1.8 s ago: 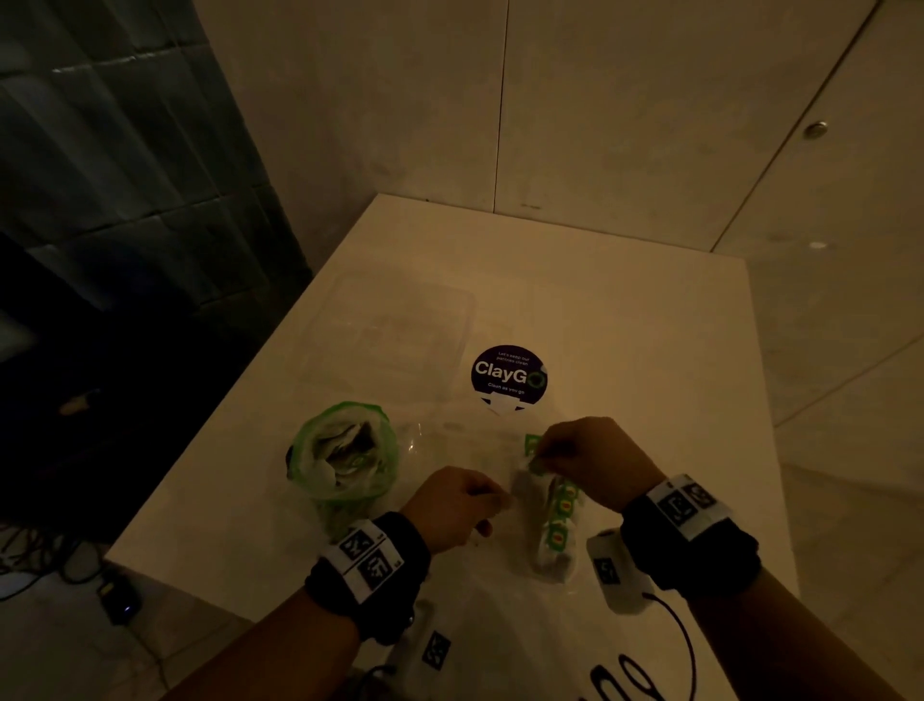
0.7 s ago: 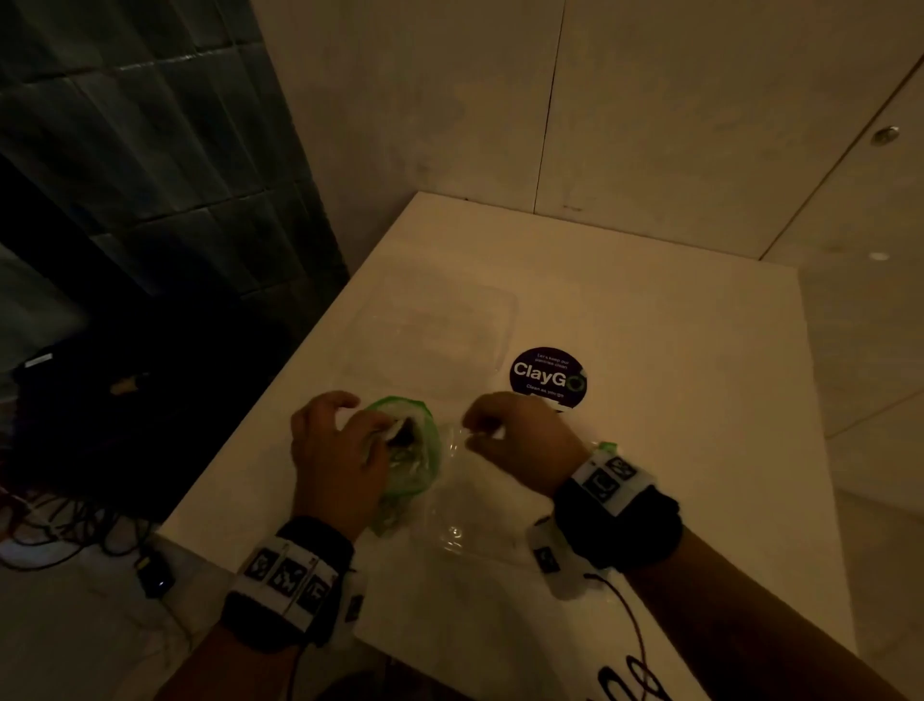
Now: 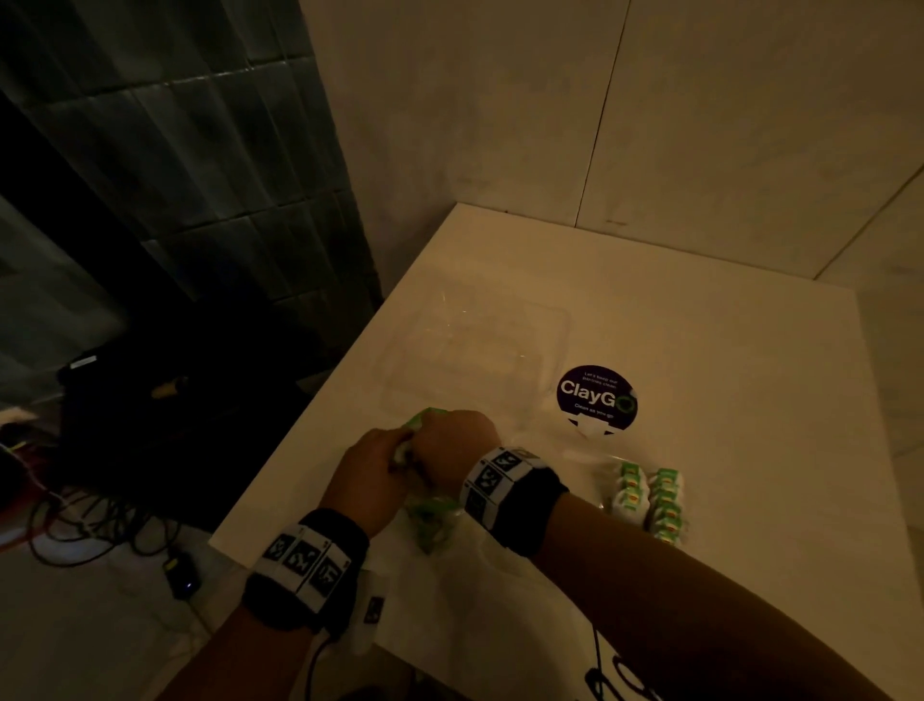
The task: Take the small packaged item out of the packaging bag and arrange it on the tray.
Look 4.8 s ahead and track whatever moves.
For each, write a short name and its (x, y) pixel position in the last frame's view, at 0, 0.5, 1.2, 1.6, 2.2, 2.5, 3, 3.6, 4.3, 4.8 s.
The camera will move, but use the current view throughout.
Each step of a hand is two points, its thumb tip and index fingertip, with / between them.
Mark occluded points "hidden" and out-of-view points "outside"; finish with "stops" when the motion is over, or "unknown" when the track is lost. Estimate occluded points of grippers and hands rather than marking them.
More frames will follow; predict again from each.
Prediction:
green-rimmed plastic bag: (429, 477) (453, 479) stops
tea bag with green tag: hidden (528, 432) (624, 492) (652, 475) (649, 441) (655, 447) (653, 455) (624, 516) (633, 512) (618, 499)
tea bag with green tag: hidden (512, 438) (603, 488) (580, 520) (622, 497) (590, 499) (582, 495) (582, 481) (600, 503) (584, 473)
left hand: (401, 455)/(419, 433) (416, 459)/(426, 431) (625, 503)/(622, 477) (587, 521)/(578, 527) (655, 505)/(668, 490) (612, 494)/(626, 505) (605, 496)/(610, 504) (602, 481)/(625, 466) (633, 495)/(640, 490) (612, 460)/(620, 453)
right hand: (416, 465)/(426, 456) (539, 426)/(532, 426) (629, 480)/(626, 481) (671, 469)/(669, 471) (661, 433)/(659, 436) (664, 435)/(659, 439) (671, 443)/(657, 435) (624, 483)/(628, 498) (635, 479)/(632, 487) (634, 481)/(631, 490)

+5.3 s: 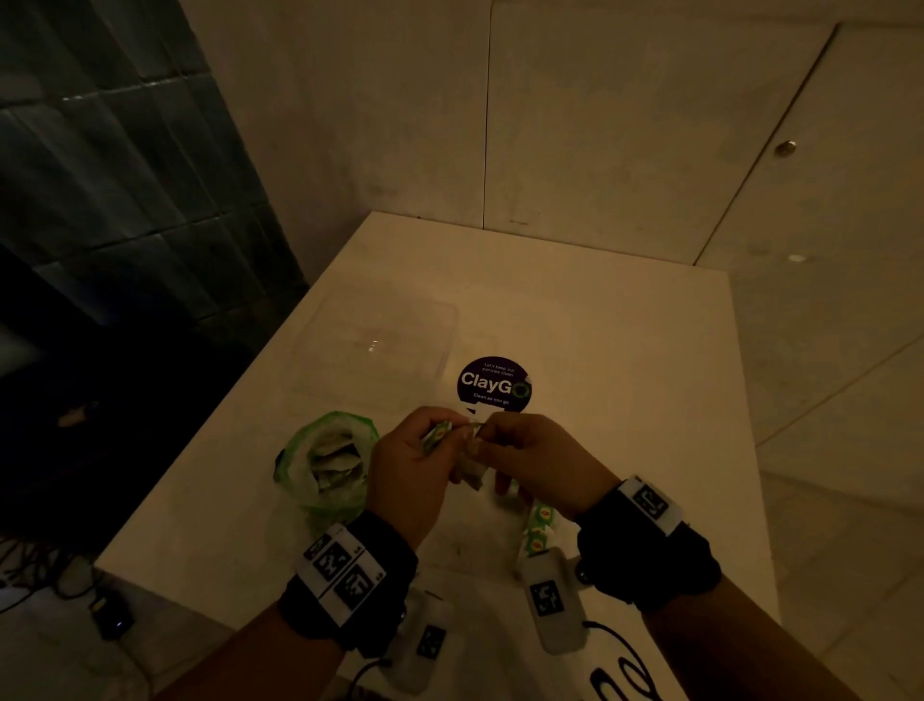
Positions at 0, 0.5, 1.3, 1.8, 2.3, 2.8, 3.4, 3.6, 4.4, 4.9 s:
tea bag with green tag: (472, 460) (479, 451) (497, 465) (500, 470) (511, 489) (510, 496) hidden hidden (516, 487) (516, 487)
tea bag with green tag: (437, 434) (433, 429) (462, 465) (463, 471) (481, 481) (483, 494) (489, 486) (492, 492) (512, 514) (504, 505)
left hand: (460, 427)/(465, 428) (459, 420)/(462, 425) (493, 461)/(479, 441) (495, 473)/(487, 479) (502, 482)/(498, 508) (484, 502)/(483, 516) (496, 485)/(487, 490) (502, 498)/(490, 499) (503, 511)/(503, 506) (502, 489)/(503, 484)
right hand: (468, 443)/(476, 459) (483, 428)/(480, 445) (499, 452)/(500, 458) (506, 454)/(491, 449) (521, 462)/(507, 465) (522, 471)/(515, 473) (496, 487)/(499, 483) (509, 493)/(508, 497) (557, 469)/(560, 472) (506, 507)/(507, 512)

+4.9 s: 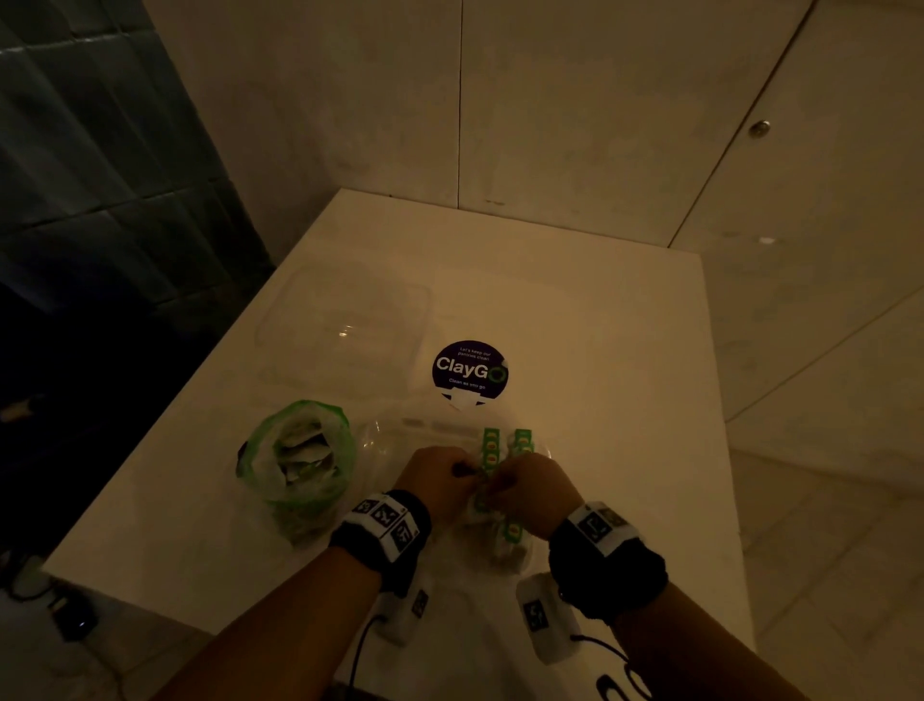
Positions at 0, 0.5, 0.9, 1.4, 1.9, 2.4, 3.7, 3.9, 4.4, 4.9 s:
tea bag with green tag: hidden hidden hidden hidden hidden (341, 460) (477, 506) (477, 504) hidden hidden
tea bag with green tag: hidden hidden hidden hidden hidden (309, 454) (418, 518) (428, 510) (477, 514) (471, 526)
left hand: (478, 475)/(480, 470) (461, 473)/(464, 460) (436, 458)/(436, 448) (252, 452)/(260, 445) (262, 461)/(280, 447) (333, 457)/(341, 442) (408, 508)/(404, 510) (422, 500)/(420, 506) (438, 508)/(439, 508) (405, 512)/(404, 520)
right hand: (483, 494)/(483, 499) (500, 467)/(505, 472) (530, 440)/(535, 449) (321, 446)/(306, 434) (283, 457)/(290, 463) (340, 438)/(341, 446) (482, 495)/(481, 491) (499, 475)/(495, 486) (483, 497)/(479, 495) (477, 498)/(471, 479)

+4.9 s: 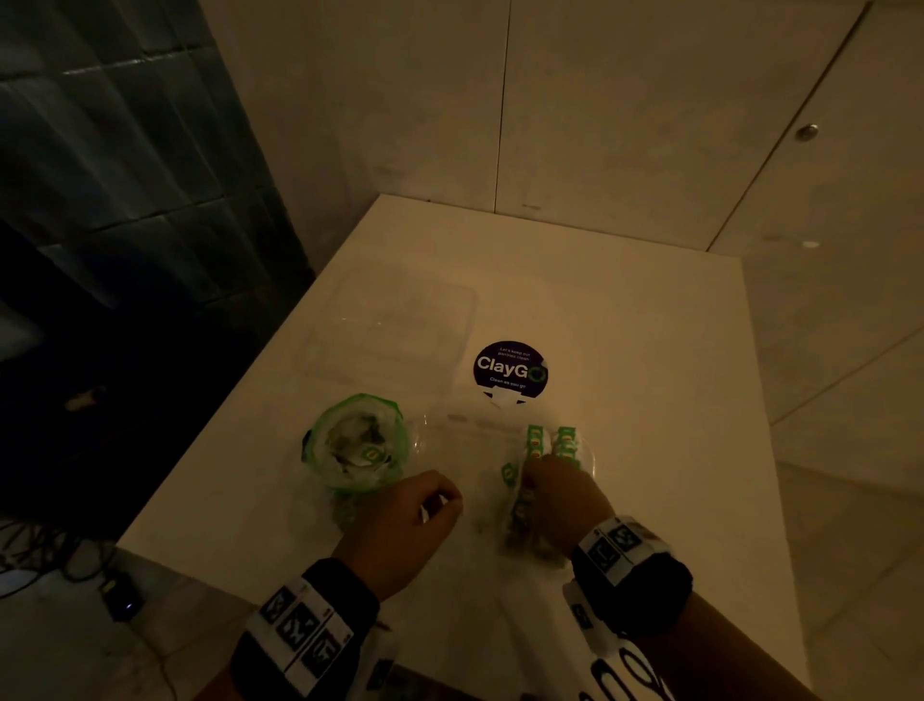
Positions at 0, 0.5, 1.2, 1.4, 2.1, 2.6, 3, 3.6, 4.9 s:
tea bag with green tag: hidden hidden hidden (369, 423) (462, 453) (476, 461) (493, 460) (524, 518) (519, 531)
tea bag with green tag: hidden hidden hidden (368, 416) (453, 447) (474, 469) (490, 469) (449, 434) (481, 444)
left hand: (463, 499)/(462, 507) (332, 450)/(337, 438) (327, 446)/(342, 427) (350, 439)/(339, 378) (475, 457)/(493, 453) (462, 437)/(495, 431) (476, 430)/(511, 421) (436, 429)/(468, 432) (487, 453)/(503, 430)
right hand: (525, 492)/(517, 474) (360, 453)/(350, 442) (345, 442)/(352, 449) (372, 425)/(392, 437) (487, 447)/(478, 424) (488, 456)/(470, 423) (506, 446)/(501, 426) (529, 502)/(539, 506) (472, 445)/(465, 424)

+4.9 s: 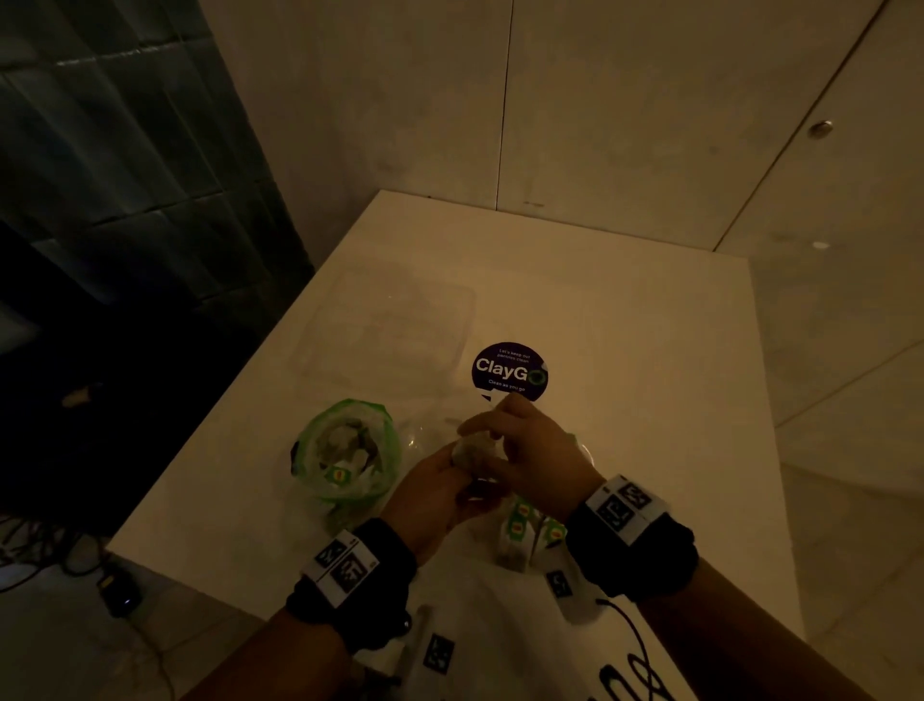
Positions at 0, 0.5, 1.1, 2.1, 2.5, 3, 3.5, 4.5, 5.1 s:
tea bag with green tag: (475, 452) (478, 448) (496, 451) (496, 444) (507, 441) (499, 433) stops
tea bag with green tag: hidden hidden hidden hidden hidden hidden hidden (414, 432) (485, 447)
left hand: (482, 462)/(499, 438) (463, 440)/(462, 446) (480, 441)/(477, 446) (477, 444)/(473, 431) (485, 440)/(496, 439) (474, 432)/(477, 434) (334, 462)/(326, 451) (388, 414)/(386, 409) (495, 454)/(493, 444)
right hand: (466, 454)/(459, 432) (520, 416)/(525, 421) (531, 439)/(517, 439) (555, 414)/(556, 398) (575, 444)/(577, 430) (567, 432)/(570, 411) (358, 471)/(335, 466) (430, 413)/(414, 411) (501, 438)/(491, 424)

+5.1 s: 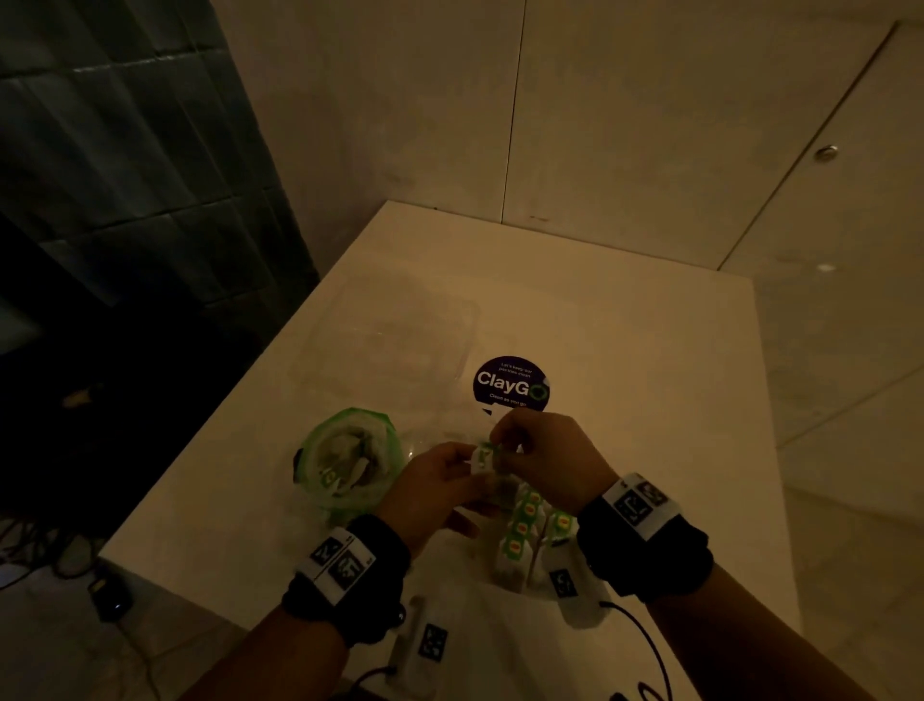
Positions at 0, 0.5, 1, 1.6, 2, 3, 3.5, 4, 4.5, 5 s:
green-rimmed plastic bag: (349, 464) (349, 464) (349, 464) (349, 464) (349, 464) (343, 472) (334, 483) (349, 473) stops
tea bag with green tag: (485, 464) (493, 476) (491, 478) (497, 480) (495, 482) (475, 475) (475, 475) hidden hidden hidden
tea bag with green tag: hidden hidden hidden hidden hidden hidden (328, 454) (489, 502) (492, 496) hidden
left hand: (495, 472)/(493, 461) (481, 478)/(480, 441) (468, 496)/(479, 492) (460, 508)/(478, 511) (473, 506)/(491, 498) (301, 470)/(311, 458) (297, 467)/(308, 461) (297, 467)/(310, 462) (302, 468)/(313, 461) (306, 463)/(313, 457)
right hand: (501, 455)/(492, 440) (501, 464)/(501, 458) (504, 459)/(501, 454) (530, 414)/(535, 413) (533, 442)/(536, 438) (314, 474)/(328, 484) (334, 443)/(339, 442) (493, 503)/(489, 494) (503, 469)/(497, 465) (370, 439)/(359, 428)

